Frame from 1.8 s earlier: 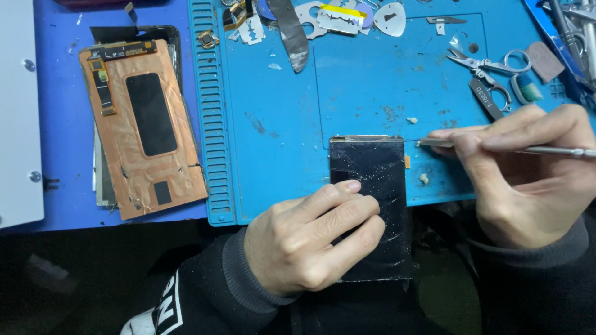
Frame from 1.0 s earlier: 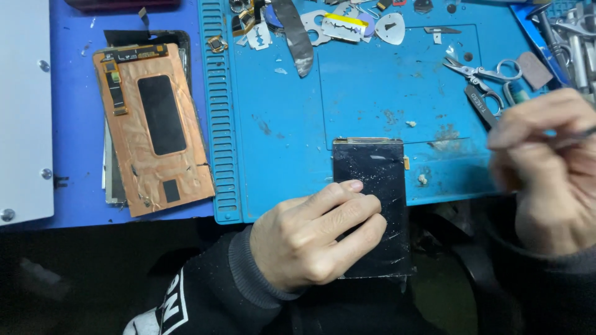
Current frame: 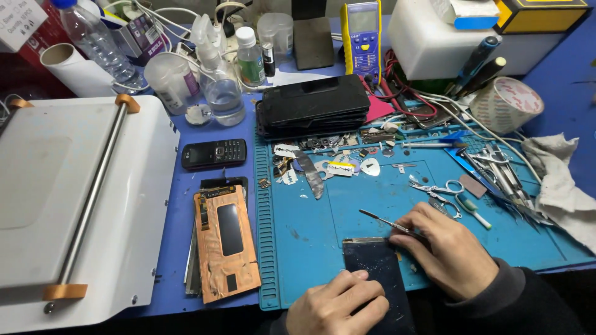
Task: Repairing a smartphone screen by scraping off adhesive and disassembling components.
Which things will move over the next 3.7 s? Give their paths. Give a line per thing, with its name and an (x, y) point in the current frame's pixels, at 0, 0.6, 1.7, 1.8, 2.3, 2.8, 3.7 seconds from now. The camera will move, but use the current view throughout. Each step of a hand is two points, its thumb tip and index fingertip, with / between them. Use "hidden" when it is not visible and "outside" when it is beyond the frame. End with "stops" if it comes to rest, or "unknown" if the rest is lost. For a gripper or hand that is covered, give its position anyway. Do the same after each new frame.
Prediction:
cracked black phone screen: (377, 286) (376, 285) (374, 290) (374, 290) (374, 292) (374, 292) (380, 300)
thin metal scraper tool: (403, 229) (402, 238) (411, 225) (415, 230) (418, 226) (418, 256) (478, 237)
right hand: (397, 241)/(396, 234) (409, 245)/(402, 233) (407, 232)/(402, 222) (420, 242)/(401, 223) (424, 239)/(408, 221) (411, 269)/(409, 257) (459, 245)/(441, 230)

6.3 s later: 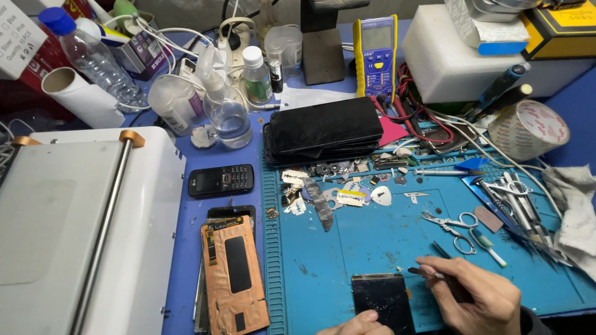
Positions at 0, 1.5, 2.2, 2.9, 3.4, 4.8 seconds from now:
cracked black phone screen: (384, 312) (392, 303) (398, 316) (404, 316) (375, 300) (377, 298)
thin metal scraper tool: (445, 277) (462, 289) (440, 269) (432, 261) (500, 261) (452, 265)
left hand: (373, 322)/(382, 329) outside outside/(403, 305) outside/(399, 296) (384, 332)/(361, 278) outside/(358, 267)
right hand: (431, 278)/(424, 260) (420, 324)/(418, 298) (418, 306)/(403, 282) (408, 296)/(401, 285) (451, 274)/(451, 254) (418, 286)/(414, 256)

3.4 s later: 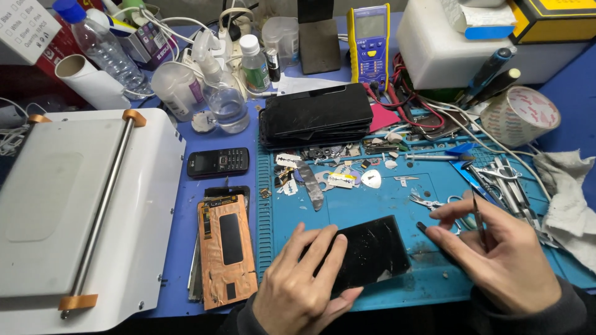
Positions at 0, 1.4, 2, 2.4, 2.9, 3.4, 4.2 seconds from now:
thin metal scraper tool: (481, 228) (437, 236) (430, 234) (429, 235) (424, 234) (420, 232) (414, 231)
left hand: (362, 285)/(344, 238) (363, 299)/(344, 233) (364, 294)/(340, 242) (365, 296)/(337, 244) (368, 298)/(347, 229) (364, 295)/(341, 234) (374, 295)/(350, 231)
right hand: (434, 241)/(434, 223) (404, 256)/(402, 229) (399, 252)/(394, 226) (397, 252)/(391, 228) (391, 253)/(386, 228) (390, 251)/(385, 227) (385, 249)/(381, 226)

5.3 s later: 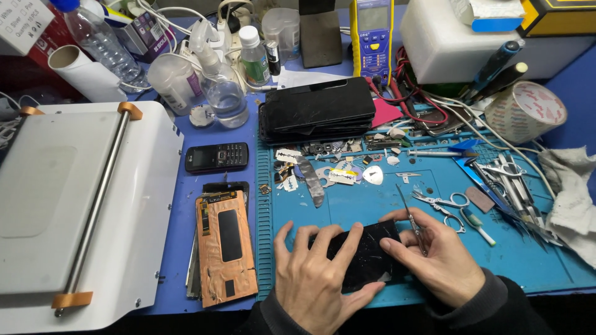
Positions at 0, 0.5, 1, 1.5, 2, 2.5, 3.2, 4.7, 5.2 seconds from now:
cracked black phone screen: (352, 259) (352, 260) (351, 260) (347, 260) (344, 258) (334, 254) (335, 256) (350, 253) (358, 257)
thin metal scraper tool: (415, 228) (415, 228) (473, 228) (517, 218) (514, 235) (510, 232) (458, 252) hidden hidden
left hand: (381, 285)/(358, 228) (380, 286)/(358, 229) (378, 285)/(356, 230) (374, 286)/(353, 232) (367, 280)/(345, 226) (357, 275)/(336, 225) (359, 281)/(337, 228) (371, 277)/(354, 223) (379, 278)/(360, 227)
right hand: (386, 245)/(382, 223) (387, 246)/(382, 223) (435, 233)/(430, 212) (517, 210)/(480, 222) (482, 233)/(480, 229) (480, 235)/(493, 225) (443, 257)/(434, 238) unknown

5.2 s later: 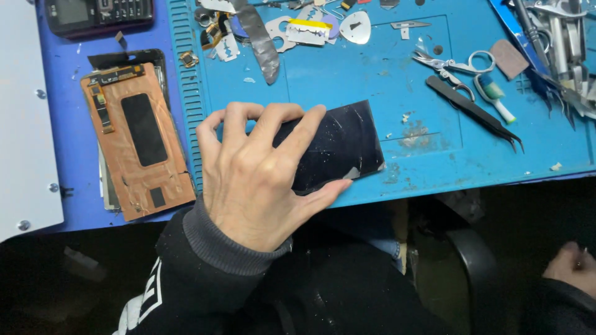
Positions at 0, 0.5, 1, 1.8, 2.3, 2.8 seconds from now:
cracked black phone screen: (317, 154) (309, 154) stops
thin metal scraper tool: hidden (569, 217) (449, 119) (457, 116) (456, 123) (458, 121)
left hand: (342, 178)/(321, 111) (342, 186)/(315, 116) (342, 186)/(309, 115) (291, 192)/(262, 127) (294, 194)/(269, 131) (294, 192)/(272, 133)

